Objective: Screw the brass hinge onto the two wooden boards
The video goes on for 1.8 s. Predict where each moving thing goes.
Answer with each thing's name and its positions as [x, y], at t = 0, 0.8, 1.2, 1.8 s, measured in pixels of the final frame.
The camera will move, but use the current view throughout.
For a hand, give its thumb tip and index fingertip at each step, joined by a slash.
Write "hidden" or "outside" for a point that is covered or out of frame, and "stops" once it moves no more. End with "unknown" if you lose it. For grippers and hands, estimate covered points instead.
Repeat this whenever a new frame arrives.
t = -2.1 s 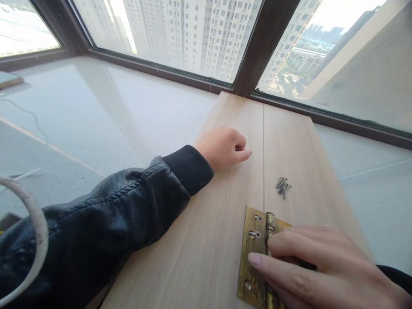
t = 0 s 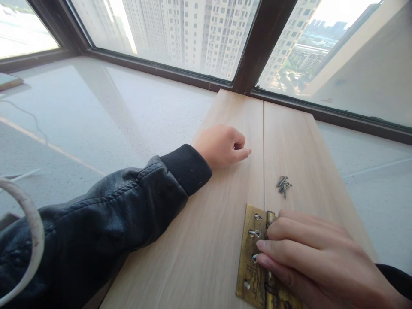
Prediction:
right hand: [263, 246]/[264, 261] [272, 262]/[258, 269] [268, 263]/[262, 274] [275, 261]/[256, 261]

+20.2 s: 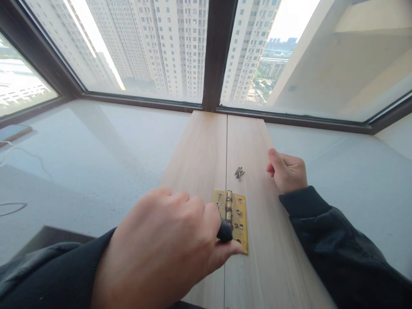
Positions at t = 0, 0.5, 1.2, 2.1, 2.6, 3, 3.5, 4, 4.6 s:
black-handled screwdriver: [223, 231] [220, 236] [220, 229] [192, 276] [171, 256] [191, 231] [201, 230] [202, 229] [218, 224]
left hand: [219, 233]/[197, 247] [234, 246]/[189, 257] [212, 230]/[198, 251] [208, 264]/[198, 245] [172, 255]/[176, 252] [193, 232]/[197, 224] [203, 230]/[198, 228] [208, 231]/[201, 226] [214, 225]/[199, 243]
right hand: [264, 154]/[262, 154] [253, 159]/[253, 159] [250, 161]/[250, 162] [248, 165]/[248, 164] [247, 166]/[248, 164] [247, 166]/[248, 165] [247, 165]/[247, 163] [246, 165]/[247, 164] [243, 164]/[244, 163]

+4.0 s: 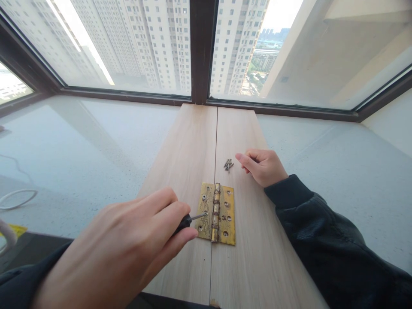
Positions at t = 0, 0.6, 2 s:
black-handled screwdriver: [185, 222] [200, 217] [198, 231]
left hand: [189, 224]/[184, 220] [197, 218]/[180, 238] [191, 219]/[188, 223]

